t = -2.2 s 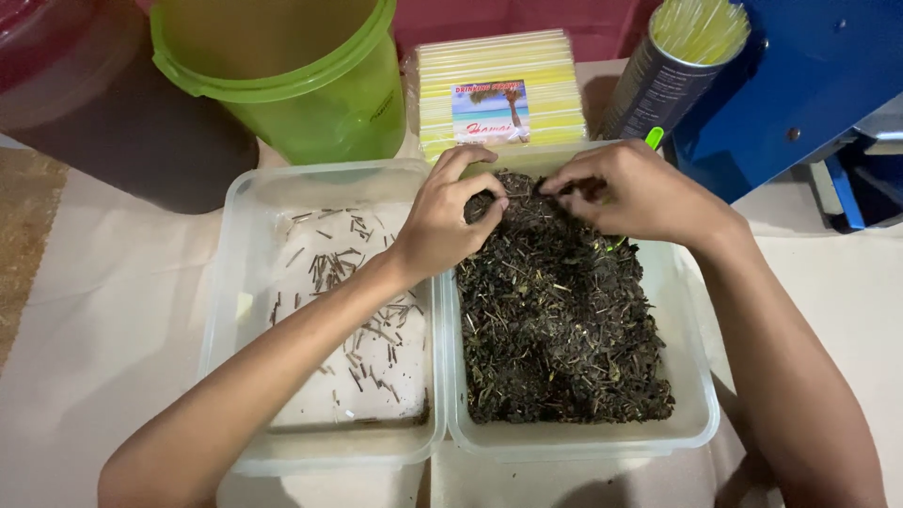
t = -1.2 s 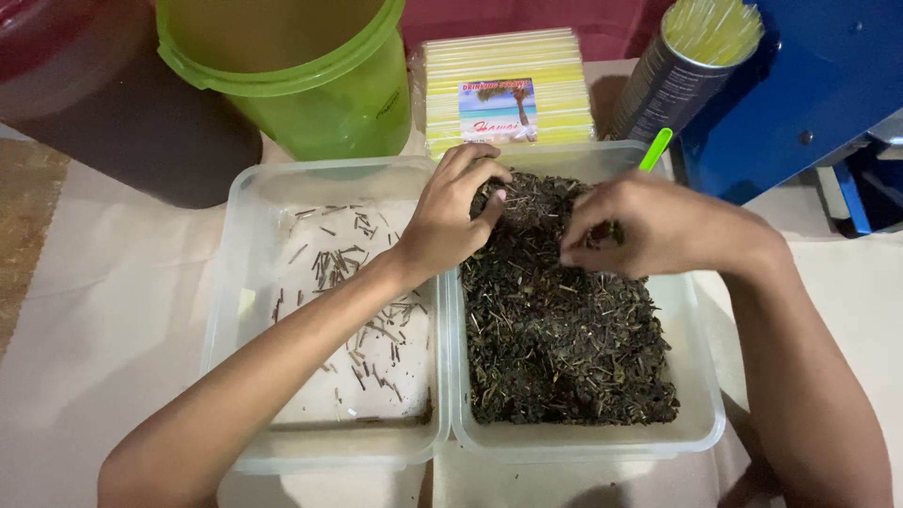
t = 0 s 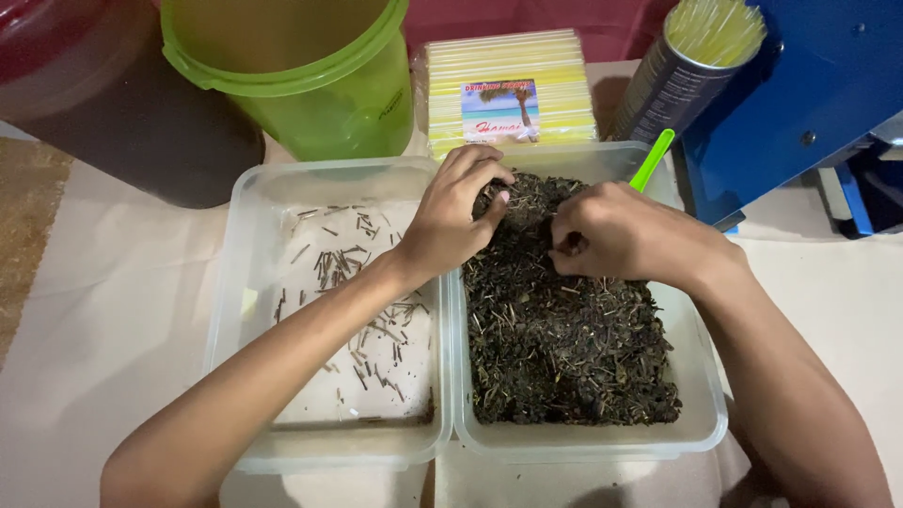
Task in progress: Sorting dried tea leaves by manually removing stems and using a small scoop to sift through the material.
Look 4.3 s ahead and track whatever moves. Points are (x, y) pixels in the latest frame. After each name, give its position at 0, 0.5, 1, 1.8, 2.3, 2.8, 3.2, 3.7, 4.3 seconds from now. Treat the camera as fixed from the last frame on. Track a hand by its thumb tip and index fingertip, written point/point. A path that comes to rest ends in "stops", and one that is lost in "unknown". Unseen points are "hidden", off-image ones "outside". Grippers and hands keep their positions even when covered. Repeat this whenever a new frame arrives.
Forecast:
small green plastic scoop: (639, 181) (639, 181) (639, 181) (639, 181) (639, 181) (639, 181) (631, 198) (620, 201) (614, 203)
left hand: (507, 194)/(513, 183) (505, 195)/(513, 186) (505, 195)/(512, 187) (503, 185)/(514, 184) (529, 216)/(531, 201) (520, 202)/(528, 192) (521, 200)/(532, 188) (518, 201)/(527, 188) (523, 210)/(527, 200)
right hand: (557, 270)/(562, 258) (572, 204)/(578, 202) (557, 312)/(560, 316) (562, 246)/(573, 247) (562, 224)/(571, 221) (579, 203)/(577, 177) (631, 203)/(654, 177) (627, 189)/(650, 176) (627, 190)/(666, 155)

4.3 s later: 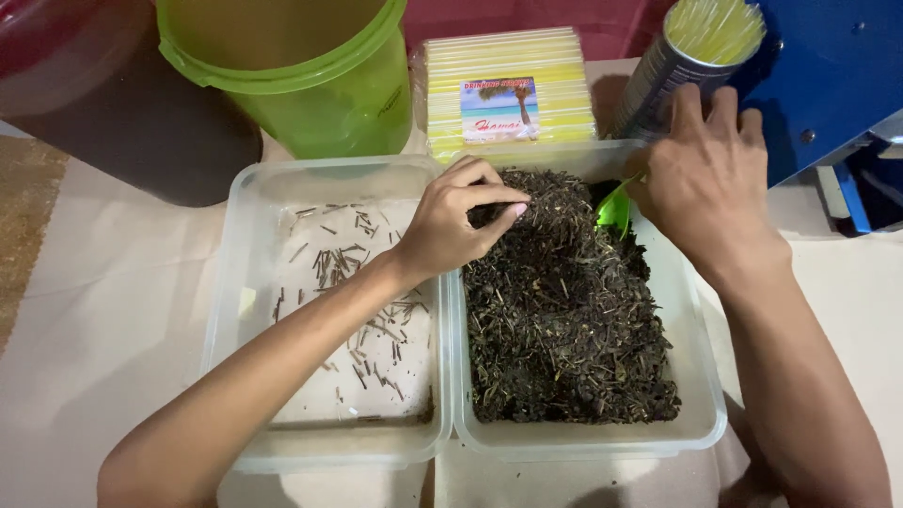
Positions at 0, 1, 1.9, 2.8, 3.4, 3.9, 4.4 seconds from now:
small green plastic scoop: (618, 202) (621, 171) (584, 196) (616, 249) (590, 282) (592, 223) (621, 195)
left hand: (525, 209)/(529, 198) (530, 215)/(531, 204) (508, 175)/(514, 180) stops
right hand: (628, 189)/(667, 153) (609, 155)/(623, 155) (564, 182)/(577, 188) (563, 214)/(556, 191) (549, 259)/(555, 267) (553, 187)/(562, 184) (593, 150)/(602, 148)

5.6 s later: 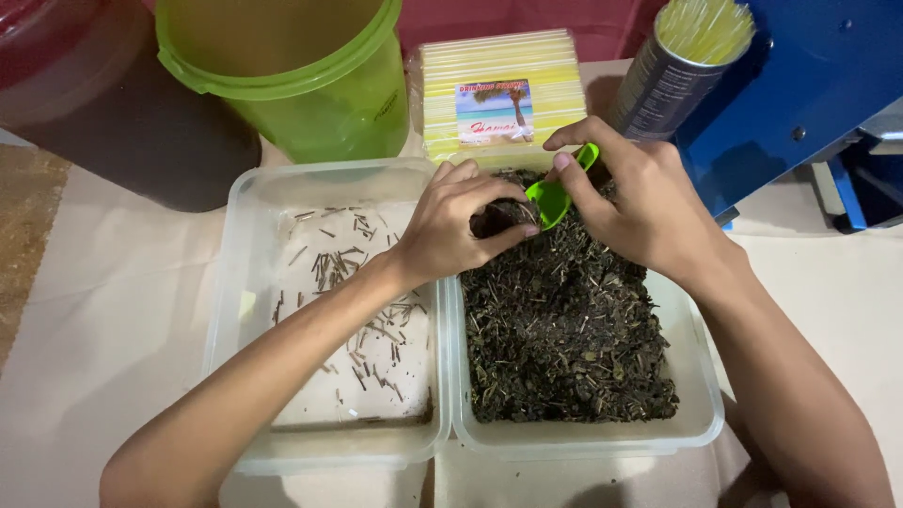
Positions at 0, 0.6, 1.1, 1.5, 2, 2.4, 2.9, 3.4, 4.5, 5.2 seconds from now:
small green plastic scoop: (559, 189) (557, 192) (562, 188) (610, 143) (588, 221) (577, 199) (556, 222) (550, 205) (625, 174) (625, 174)
small bunch of tea stems: (519, 209) (521, 215) (498, 211) (504, 190) (501, 191) (499, 189) (502, 187) (496, 179) (494, 166) (489, 164)
left hand: (537, 234)/(528, 200) (521, 222)/(526, 212) (522, 216)/(522, 213) (503, 193)/(513, 189) (491, 180)/(491, 198) (500, 186)/(493, 204) (492, 178)/(490, 194) (487, 175)/(487, 189) (489, 165)/(487, 181) (481, 160)/(481, 177)
right hand: (562, 162)/(557, 149) (562, 162)/(559, 149) (569, 157)/(560, 129) (633, 180)/(616, 128) (570, 197)/(567, 169) (561, 169)/(553, 156) (543, 176)/(560, 179) (544, 167)/(542, 161) (557, 177)/(562, 167) (567, 243)/(551, 235)

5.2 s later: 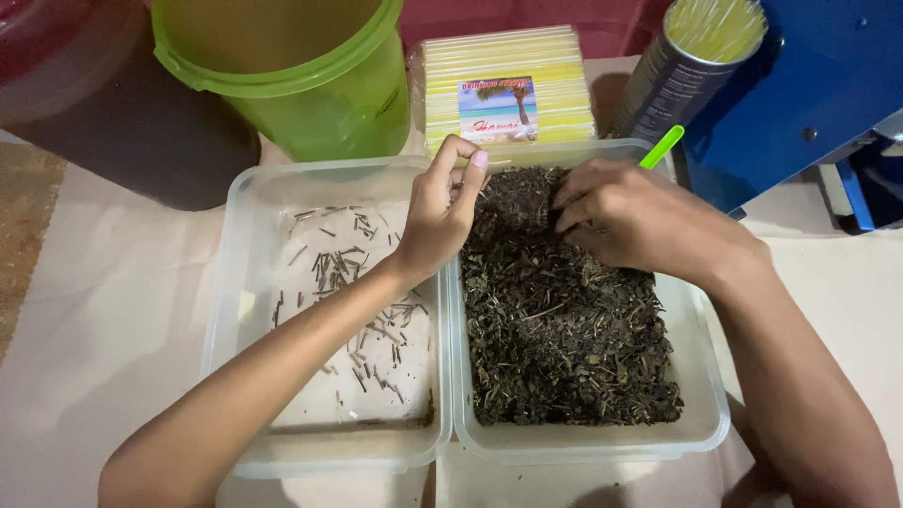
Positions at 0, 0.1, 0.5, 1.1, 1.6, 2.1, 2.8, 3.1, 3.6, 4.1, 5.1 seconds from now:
small bunch of tea stems: (494, 164) (494, 165) (498, 174) (489, 185) (490, 189) (491, 194) (513, 192) (520, 184) stops
left hand: (486, 159)/(486, 176) (487, 161)/(481, 179) (493, 164)/(485, 188) (506, 171)/(489, 205) (508, 176)/(485, 205) (516, 185)/(500, 200) (520, 194)/(518, 193) (523, 196)/(518, 194) (523, 194)/(516, 194) (520, 196)/(516, 194) (519, 193)/(522, 190)
right hand: (573, 244)/(557, 236) (576, 238)/(559, 230) (571, 340)/(575, 350) (557, 306)/(558, 299) (608, 299)/(608, 313) (584, 280)/(583, 289) (581, 209)/(584, 203) (554, 196)/(545, 185) (544, 198)/(530, 184) stops

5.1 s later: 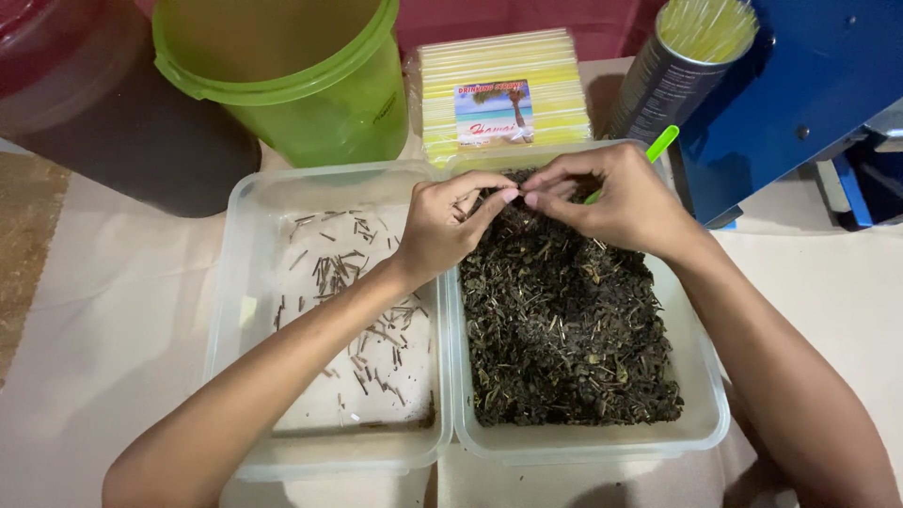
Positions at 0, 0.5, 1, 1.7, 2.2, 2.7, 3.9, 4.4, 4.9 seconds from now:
small bunch of tea stems: (514, 190) (486, 202) (495, 210) (495, 213) (499, 215) (496, 215) (508, 207) (505, 204) (483, 185)
left hand: (514, 195)/(516, 192) (516, 199)/(521, 195) (519, 206)/(525, 206) (520, 208)/(522, 206) (527, 211)/(529, 205) (516, 221)/(490, 235) (512, 223)/(527, 152) (512, 219)/(530, 189) (485, 191)/(481, 168)
right hand: (534, 202)/(525, 190) (581, 223)/(564, 202) (566, 216)/(563, 206) (554, 218)/(558, 218) (541, 219)/(540, 218) (552, 209)/(557, 210) (524, 198)/(513, 192) (536, 210)/(528, 210) (493, 194)/(494, 192)

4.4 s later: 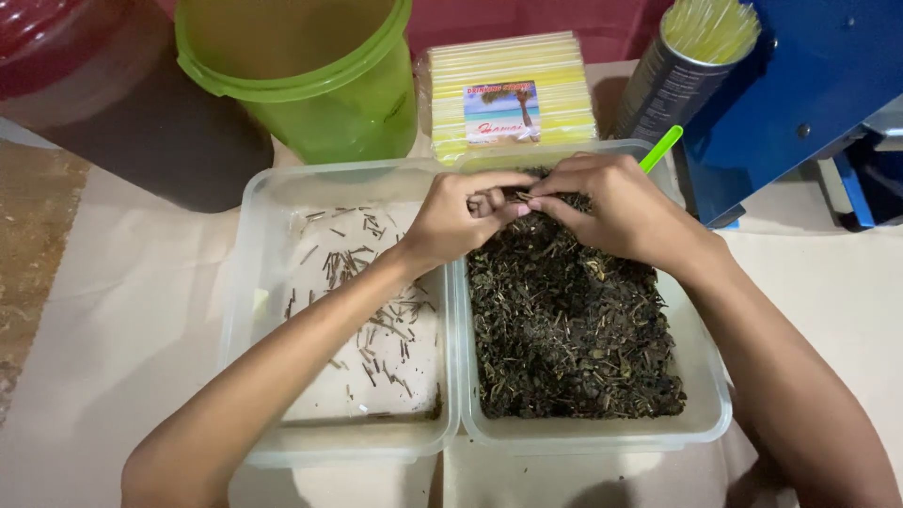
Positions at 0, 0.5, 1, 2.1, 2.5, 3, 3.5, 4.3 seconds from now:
small green plastic scoop: (648, 164) (648, 164) (648, 164) (619, 194) (620, 201) (613, 210) (619, 167) (598, 175)
small bunch of tea stems: (514, 198) (493, 178) (451, 208) hidden hidden hidden hidden hidden
left hand: (520, 213)/(538, 183) (495, 184)/(491, 162) (453, 210)/(451, 199) (523, 217)/(525, 218) (541, 238)/(527, 225) (527, 230)/(526, 220) (535, 227)/(537, 220) (531, 213)/(527, 207)
right hand: (543, 203)/(536, 204) (502, 188)/(503, 186) (454, 219)/(451, 212) (635, 183)/(652, 152) (654, 175)/(650, 166) (627, 204)/(610, 199) (626, 157)/(627, 144) (589, 175)/(586, 178)

